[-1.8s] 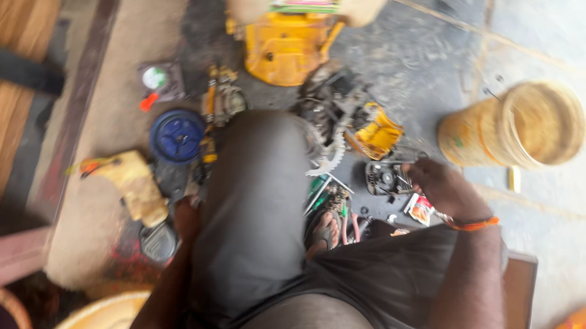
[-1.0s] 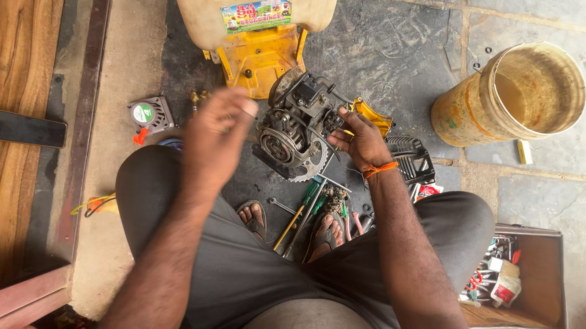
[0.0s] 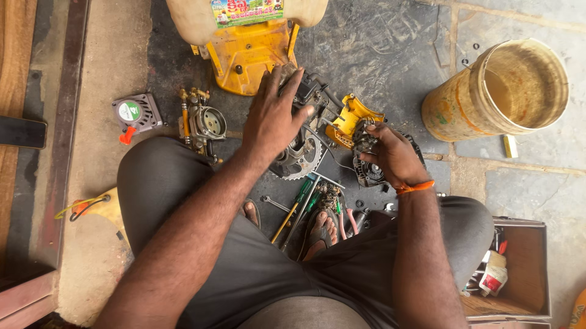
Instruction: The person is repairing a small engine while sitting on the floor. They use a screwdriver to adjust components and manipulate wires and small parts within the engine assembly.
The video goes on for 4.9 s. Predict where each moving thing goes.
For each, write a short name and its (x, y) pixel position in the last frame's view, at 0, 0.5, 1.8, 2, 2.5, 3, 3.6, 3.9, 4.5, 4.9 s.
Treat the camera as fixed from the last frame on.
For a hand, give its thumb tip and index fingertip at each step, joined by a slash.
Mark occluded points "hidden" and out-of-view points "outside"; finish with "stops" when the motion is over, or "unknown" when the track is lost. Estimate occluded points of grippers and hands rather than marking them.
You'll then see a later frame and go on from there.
small metal carburetor: (365, 137) (327, 144) (317, 149) (313, 146) (296, 130) (272, 112) (303, 143) (313, 147) (319, 156) (321, 160)
small green-handled screwdriver: hidden hidden hidden hidden hidden hidden hidden hidden (377, 182) (362, 179)
left hand: (313, 108)/(299, 66) (325, 131)/(327, 121) (302, 146)/(320, 131) (307, 151)/(322, 131) (309, 124)/(305, 118) (293, 117)/(284, 102) (315, 155)/(312, 123) (326, 160)/(325, 125) (328, 169)/(333, 139) (330, 172)/(337, 142)
right hand: (375, 128)/(365, 126) (342, 130)/(323, 125) (313, 171)/(313, 136) (319, 162)/(328, 135) (451, 160)/(461, 140) (397, 184)/(392, 182) (373, 189)/(375, 189) (422, 185)/(421, 181) (380, 195)/(387, 178) (358, 186)/(365, 172)

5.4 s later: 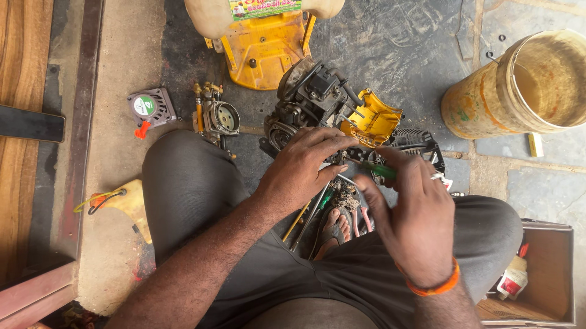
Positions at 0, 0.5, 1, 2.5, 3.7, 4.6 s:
small metal carburetor: (337, 158) (333, 160) (329, 145) (329, 145) (330, 139) (327, 140)
small green-handled screwdriver: (375, 169) (361, 167) (369, 151) (359, 136) (352, 131) (352, 137)
left hand: (345, 172)/(354, 138) (338, 172)/(344, 146) (333, 159)/(331, 130) (333, 157)/(331, 131) (329, 157)/(330, 129) (328, 155)/(327, 129)
right hand: (358, 183)/(382, 161) (357, 180)/(366, 173) (355, 155)/(378, 150) (351, 142)/(358, 116) (341, 135)/(347, 110) (338, 135)/(352, 114)

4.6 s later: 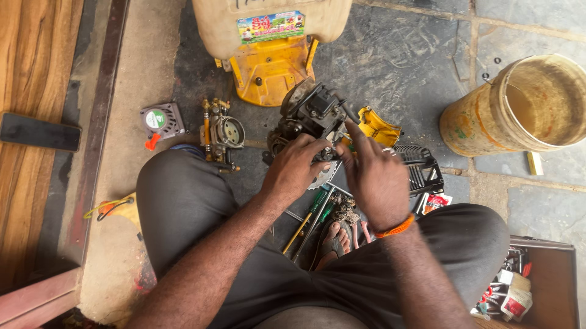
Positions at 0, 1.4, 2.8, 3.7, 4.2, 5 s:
small metal carburetor: (327, 154) (329, 156) (325, 156) (338, 157) (346, 157) (330, 157)
small green-handled screwdriver: (350, 151) hidden (379, 143) (368, 148) (372, 152) (375, 131)
left hand: (327, 168)/(327, 143) (332, 169)/(331, 145) (326, 151)/(329, 137) (331, 149)/(339, 138) (341, 152)/(344, 138) (323, 156)/(337, 145)
right hand: (337, 148)/(350, 129) (340, 154)/(342, 145) (374, 144)/(375, 140) (349, 172)/(352, 143) (360, 171)/(363, 148) (380, 137)/(376, 124)

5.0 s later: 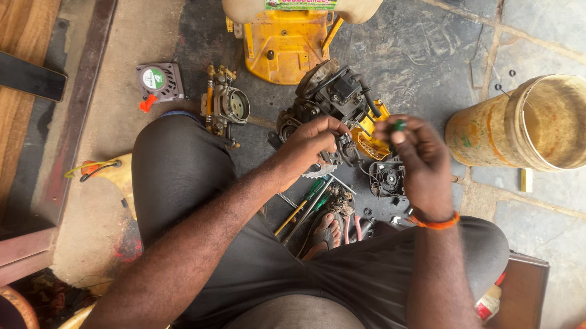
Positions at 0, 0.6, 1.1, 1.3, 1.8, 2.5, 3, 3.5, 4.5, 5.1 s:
small metal carburetor: (339, 148) (331, 154) (331, 153) (331, 153) (328, 152) (328, 153) (326, 154) stops
small green-handled screwdriver: (394, 128) (375, 154) (375, 154) (373, 151) (375, 149) (373, 156) (375, 158) (373, 157) (368, 158) (368, 162)
left hand: (333, 146)/(348, 136) (321, 145)/(341, 142) (322, 144)/(342, 140) (321, 141)/(338, 138) (324, 137)/(336, 138) (324, 140)/(332, 140) (324, 140)/(332, 140) (323, 138)/(331, 140) (325, 145)/(334, 145) (325, 144)/(333, 146)
right hand: (398, 134)/(396, 121) (386, 161)/(396, 147) (380, 162)/(385, 145) (373, 157)/(384, 146) (375, 157)/(377, 140) (362, 159)/(372, 152) (363, 163)/(373, 154) (359, 163)/(370, 153) (356, 169)/(367, 147) (358, 167)/(362, 157)

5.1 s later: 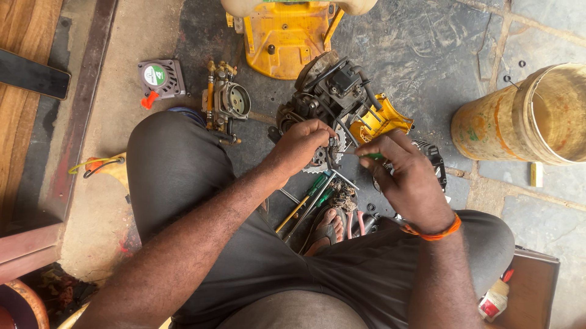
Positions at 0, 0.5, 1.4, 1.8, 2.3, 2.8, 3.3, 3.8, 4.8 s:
small metal carburetor: (327, 152) (326, 152) (327, 151) (326, 152) (325, 151) (325, 151) (328, 145) (325, 146) (432, 188)
small green-handled screwdriver: (368, 155) (367, 150) (369, 154) (371, 157) (375, 155) (372, 154) (357, 155) (342, 156) hidden
left hand: (325, 138)/(334, 140) (324, 139)/(334, 140) (325, 137)/(332, 140) (325, 136)/(332, 139) (322, 135)/(330, 137) (323, 138)/(332, 140) (332, 124)/(332, 137) (331, 125)/(330, 139) (320, 118)/(360, 126)
right hand: (356, 159)/(361, 150) (359, 160)/(370, 142) (357, 155)/(362, 150) (357, 165)/(362, 148) (363, 162)/(374, 150) (365, 164)/(365, 150) (376, 172)/(382, 166) (391, 143)/(393, 140) (406, 194)/(456, 177)

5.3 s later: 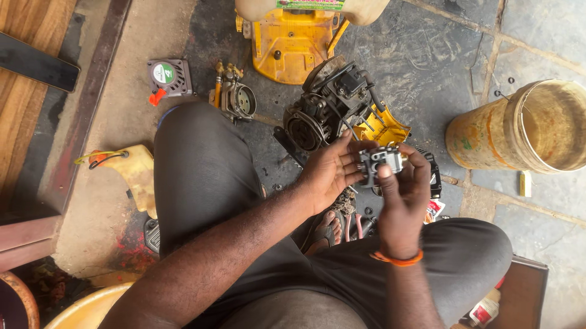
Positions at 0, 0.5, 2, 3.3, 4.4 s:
small metal carburetor: (381, 163) (406, 168) (379, 168) (362, 172) (336, 155)
left hand: (345, 131)/(369, 147) (345, 140)/(366, 153) (368, 155)/(374, 150) (361, 153)/(370, 163) (333, 130)/(344, 145)
right hand: (383, 170)/(400, 150) (415, 169)/(418, 153) (396, 166)/(378, 160) (375, 173)/(354, 177) (298, 195)/(302, 189)

